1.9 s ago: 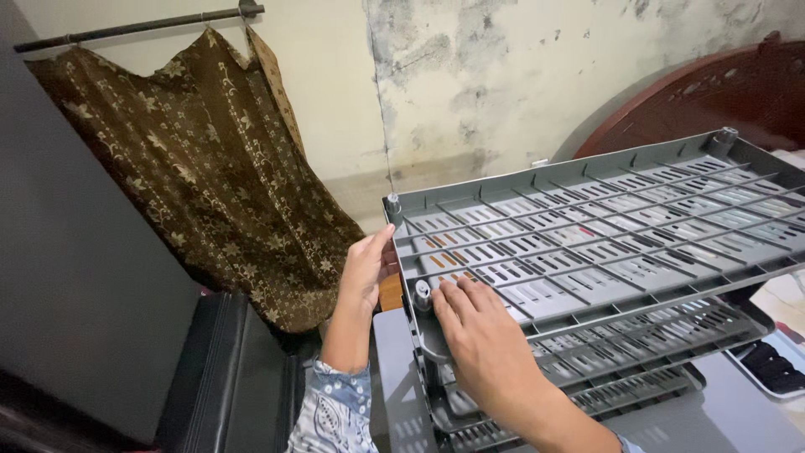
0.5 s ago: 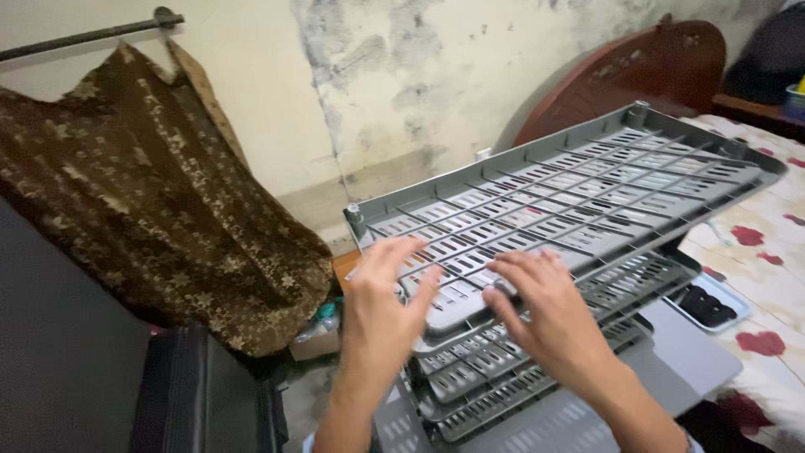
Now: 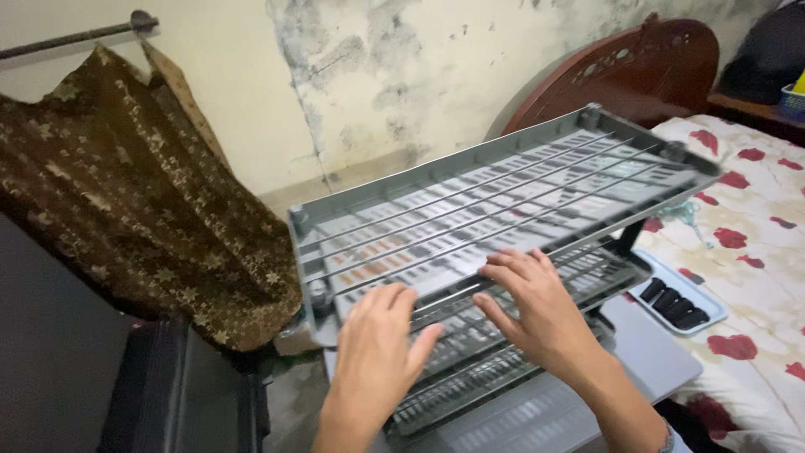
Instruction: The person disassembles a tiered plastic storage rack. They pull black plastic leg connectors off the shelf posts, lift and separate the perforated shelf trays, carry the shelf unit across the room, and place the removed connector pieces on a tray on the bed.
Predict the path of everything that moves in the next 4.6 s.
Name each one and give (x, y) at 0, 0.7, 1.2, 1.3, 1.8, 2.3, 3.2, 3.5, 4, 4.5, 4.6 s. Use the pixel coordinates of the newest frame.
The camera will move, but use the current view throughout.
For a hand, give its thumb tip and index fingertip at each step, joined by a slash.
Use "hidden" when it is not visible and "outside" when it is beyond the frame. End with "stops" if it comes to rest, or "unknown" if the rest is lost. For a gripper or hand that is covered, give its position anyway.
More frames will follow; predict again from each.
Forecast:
gray perforated shelf tray: (491, 216) (460, 233) (454, 236) (455, 237) (431, 208) (466, 200) (787, 233) outside outside outside outside
left hand: (440, 326)/(414, 294) (468, 290)/(474, 281) (413, 286)/(405, 282) (418, 292)/(406, 283) (434, 271)/(408, 248) (466, 266)/(446, 242) outside outside outside outside outside
right hand: (479, 301)/(482, 272) (561, 256)/(548, 249) (554, 225)/(536, 225) (555, 223)/(537, 225) (576, 202)/(554, 199) (561, 226)/(540, 221) outside outside outside outside outside

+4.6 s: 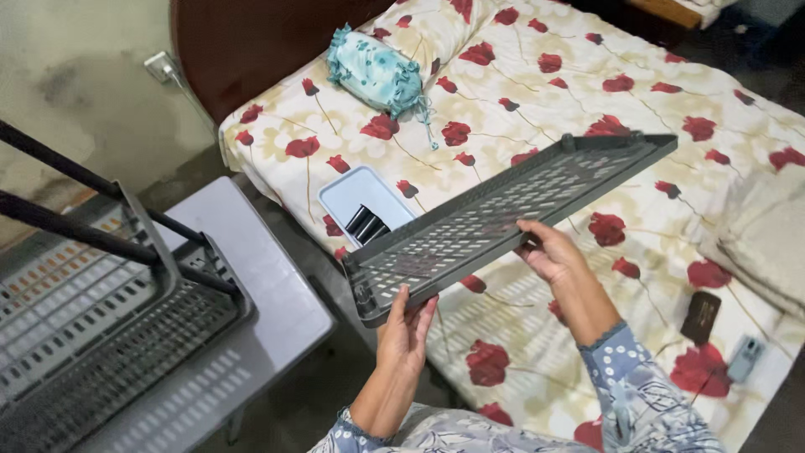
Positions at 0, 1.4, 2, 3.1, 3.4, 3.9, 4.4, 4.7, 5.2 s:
gray perforated shelf tray: (501, 224) (515, 238) (501, 229) stops
left hand: (403, 290)/(411, 289) (482, 295)/(483, 302) (483, 277)/(484, 274) (293, 368)/(299, 361) (224, 370)/(233, 358) (150, 320)/(116, 300) (176, 309)/(112, 273) (162, 310)/(114, 270) (150, 319)/(120, 270)
right hand: (524, 223)/(523, 220) (537, 243)/(528, 253) (489, 258)/(478, 260) (287, 353)/(276, 355) (214, 356)/(205, 356) (125, 263)/(120, 245) (70, 272)/(95, 258) (61, 268)/(98, 261) (64, 265)/(91, 260)

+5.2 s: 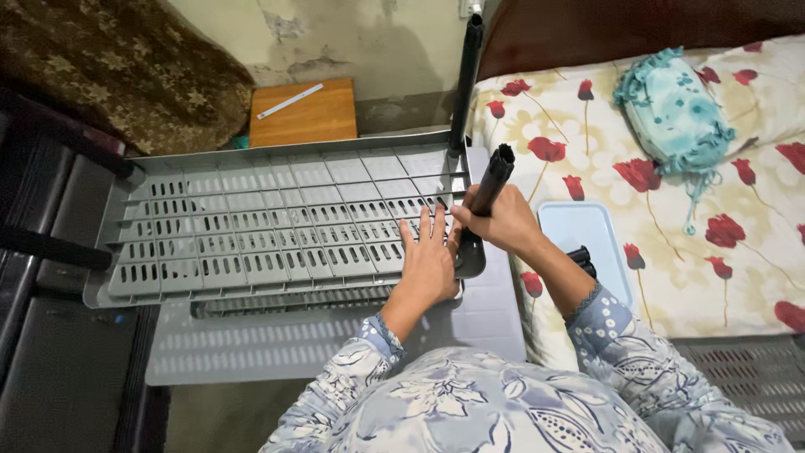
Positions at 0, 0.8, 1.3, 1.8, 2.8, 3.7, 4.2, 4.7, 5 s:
long black plastic post: (487, 191) (487, 192) (485, 193) (489, 184) (492, 187) (486, 187) (548, 96) (553, 199) (583, 197)
left hand: (450, 281)/(455, 222) (448, 281)/(456, 215) (449, 283)/(456, 215) (450, 283)/(457, 214) (451, 283)/(459, 215) (450, 283)/(458, 215) (452, 281)/(460, 217) (494, 274)/(478, 210) (550, 255)/(549, 237)
right hand: (454, 209)/(468, 214) (459, 203)/(469, 209) (459, 202)/(469, 208) (460, 194)/(472, 203) (461, 191)/(476, 199) (458, 197)/(471, 203) (513, 102)/(525, 121) (536, 186)/(542, 194) (583, 196)/(577, 192)

